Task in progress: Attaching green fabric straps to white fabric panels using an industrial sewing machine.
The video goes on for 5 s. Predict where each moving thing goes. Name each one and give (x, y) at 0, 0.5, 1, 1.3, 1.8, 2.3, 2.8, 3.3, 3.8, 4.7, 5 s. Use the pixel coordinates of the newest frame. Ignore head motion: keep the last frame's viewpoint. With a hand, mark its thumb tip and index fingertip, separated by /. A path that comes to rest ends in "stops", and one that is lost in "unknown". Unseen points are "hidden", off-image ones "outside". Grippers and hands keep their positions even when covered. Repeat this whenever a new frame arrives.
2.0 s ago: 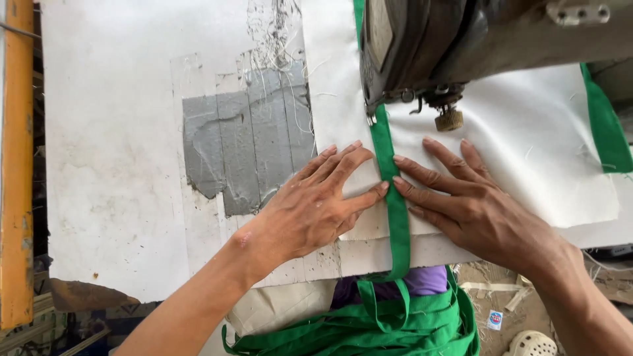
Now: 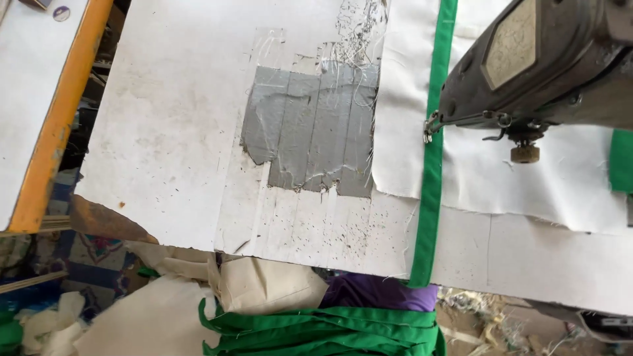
white fabric panel with pocket: (490, 148) (490, 148) (490, 148) (474, 150) (258, 125) (295, 182) (379, 265) (346, 252) (344, 223) (262, 281) (261, 313)
white fabric panel with pocket: hidden hidden outside outside outside outside (308, 26) (258, 50) (258, 50) (254, 117) (274, 165)
green fabric strap: (432, 163) (432, 163) (432, 163) (395, 186) (282, 167) (248, 210) (290, 265) (259, 271) (265, 235) (209, 271) (225, 307)
green fabric strap: hidden hidden outside outside outside outside outside (161, 20) (161, 20) (149, 40) (138, 85)

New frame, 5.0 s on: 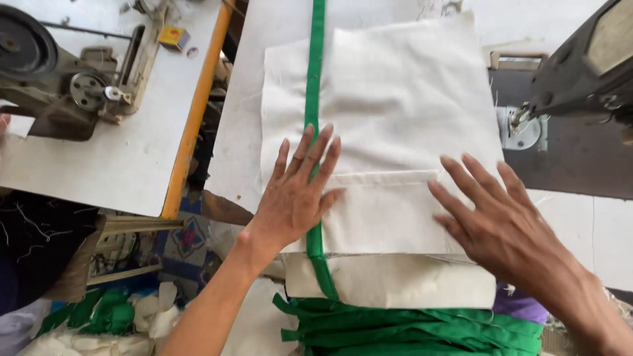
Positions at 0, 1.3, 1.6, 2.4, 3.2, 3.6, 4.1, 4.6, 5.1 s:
white fabric panel with pocket: (386, 143) (368, 125) (368, 117) (364, 142) stops
green fabric strap: (314, 79) (334, 61) (304, 73) (303, 40) (260, 42) (396, 29) (399, 53) (412, 30) (413, 131)
left hand: (341, 190)/(341, 146) (420, 207)/(437, 162) (419, 220)/(436, 165) outside (213, 15)/(223, 2) (398, 161)/(375, 143) (428, 100)/(423, 56) outside (408, 82)/(417, 28)
right hand: (444, 219)/(429, 181) (474, 200)/(492, 200) (510, 213)/(535, 175) unknown

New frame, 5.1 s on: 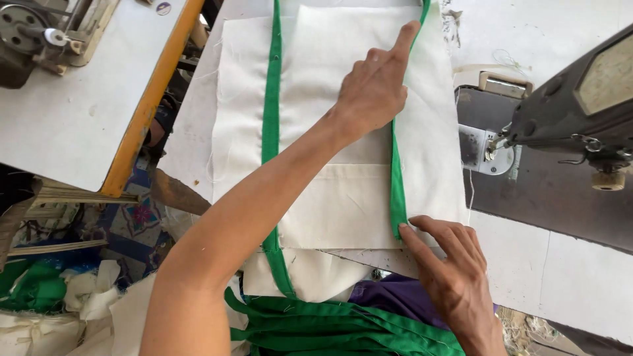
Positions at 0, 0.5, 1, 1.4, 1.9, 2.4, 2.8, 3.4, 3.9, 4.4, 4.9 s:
green fabric strap: (396, 138) (394, 129) (392, 130) (415, 89) (395, 62) (394, 68) (391, 77) (393, 94) (394, 111) (392, 100) (402, 100)
left hand: (396, 85)/(414, 30) (406, 91)/(417, 84) (401, 90)/(413, 79) (427, 14)/(425, 1) outside outside (391, 16)/outside (404, 183)/(408, 126) (404, 190)/(385, 164) (404, 196)/(395, 158) (412, 216)/(410, 166)
right hand: (416, 237)/(404, 227) (431, 244)/(403, 237) (417, 259)/(398, 238) (417, 267)/(395, 243) (404, 260)/(396, 241) (402, 257)/(395, 241) (405, 265)/(395, 236) (431, 269)/(402, 239) (428, 263)/(405, 238) (424, 266)/(402, 241) (430, 130)/(405, 101)

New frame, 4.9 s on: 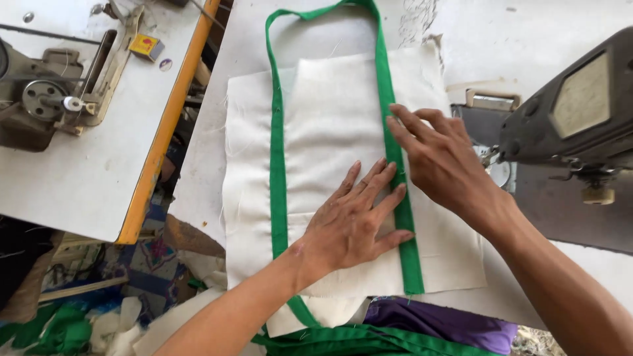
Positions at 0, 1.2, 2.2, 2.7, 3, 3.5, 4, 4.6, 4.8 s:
white fabric panel with pocket: (346, 173) (403, 248) (445, 220) (446, 209) (456, 214) (452, 221) (440, 212) (446, 220) (443, 220)
green fabric strap: (389, 124) (453, 178) (494, 219) (491, 208) (498, 213) (498, 218) (497, 210) (498, 222) (498, 226)
left hand: (410, 236)/(404, 186) (435, 188)/(447, 161) (479, 188)/(483, 179) (468, 218)/(484, 197) (476, 218)/(492, 196) (478, 226)/(493, 202) (474, 223)/(490, 201) (476, 226)/(493, 204) (470, 226)/(488, 204)
right hand: (421, 149)/(392, 124) (470, 235)/(447, 198) (508, 226)/(491, 193) unknown

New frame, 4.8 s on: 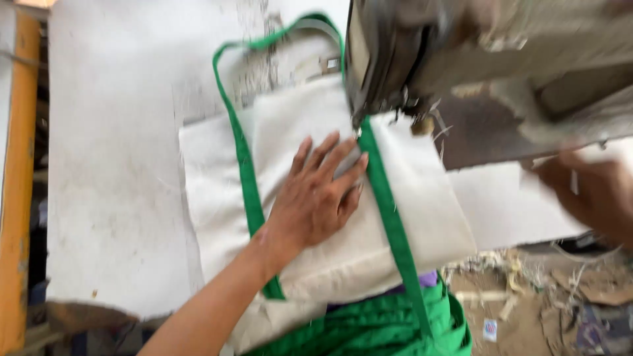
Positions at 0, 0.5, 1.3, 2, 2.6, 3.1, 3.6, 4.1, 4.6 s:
white fabric panel with pocket: (277, 319) (277, 319) (277, 319) (277, 319) (277, 319) (277, 319) (277, 319) (277, 319) (293, 316)
white fabric panel with pocket: (326, 193) (329, 186) (320, 193) (316, 181) (312, 179) (318, 175) (302, 149) (311, 163) (311, 163)
green fabric strap: (378, 178) (381, 173) (376, 178) (371, 166) (374, 172) (373, 167) (367, 149) (368, 156) (368, 156)
left hand: (354, 188)/(362, 161) (373, 253)/(382, 232) (369, 240)/(372, 189) (327, 184)/(334, 145) (354, 244)/(357, 235) (357, 249)/(377, 229) (347, 199)/(367, 179) (322, 185)/(339, 173) (218, 269)/(210, 243)
right hand: (539, 176)/(530, 184) (527, 351)/(517, 320) (403, 257)/(384, 231) (403, 236)/(377, 219) (408, 254)/(398, 235) (410, 255)/(392, 242) (407, 193)/(390, 193) (427, 234)/(400, 221) (351, 270)/(348, 277)

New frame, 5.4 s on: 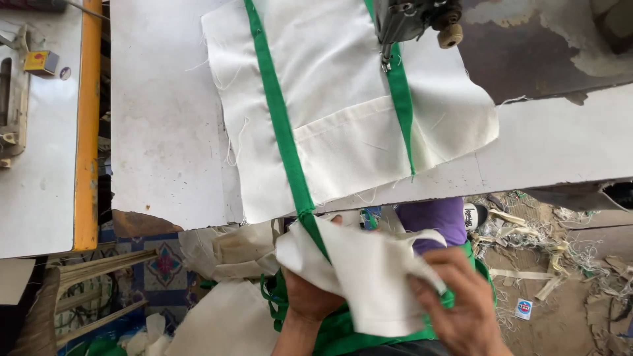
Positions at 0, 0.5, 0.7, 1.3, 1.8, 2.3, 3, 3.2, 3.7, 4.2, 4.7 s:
white fabric panel with pocket: (366, 272) (411, 265) (391, 240) (359, 233) (359, 233) (359, 233) (359, 233) (359, 233) (348, 189) (358, 159) (357, 160)
white fabric panel with pocket: (341, 99) (341, 99) (341, 99) (341, 99) (330, 75) (326, 51) (327, 43) (332, 44) (324, 9) outside outside
green fabric strap: (315, 235) (343, 258) (293, 241) (277, 202) (277, 202) (277, 202) (277, 202) (277, 202) (280, 173) (278, 155) (285, 182)
green fabric strap: (399, 89) (399, 89) (399, 89) (399, 89) (396, 87) (393, 75) (390, 71) (392, 74) (398, 68) outside outside
left hand: (284, 295)/(320, 259) (309, 272)/(319, 256) (255, 263)/(273, 251) (293, 174)/(301, 165) (377, 142)/(377, 119) (373, 132)/(383, 104) (365, 139)/(378, 122) (368, 144)/(384, 124) (374, 124)/(388, 103) (370, 79)/(380, 60) (242, 178)/(232, 184)
right hand: (415, 283)/(416, 271) (484, 257)/(471, 234) unknown

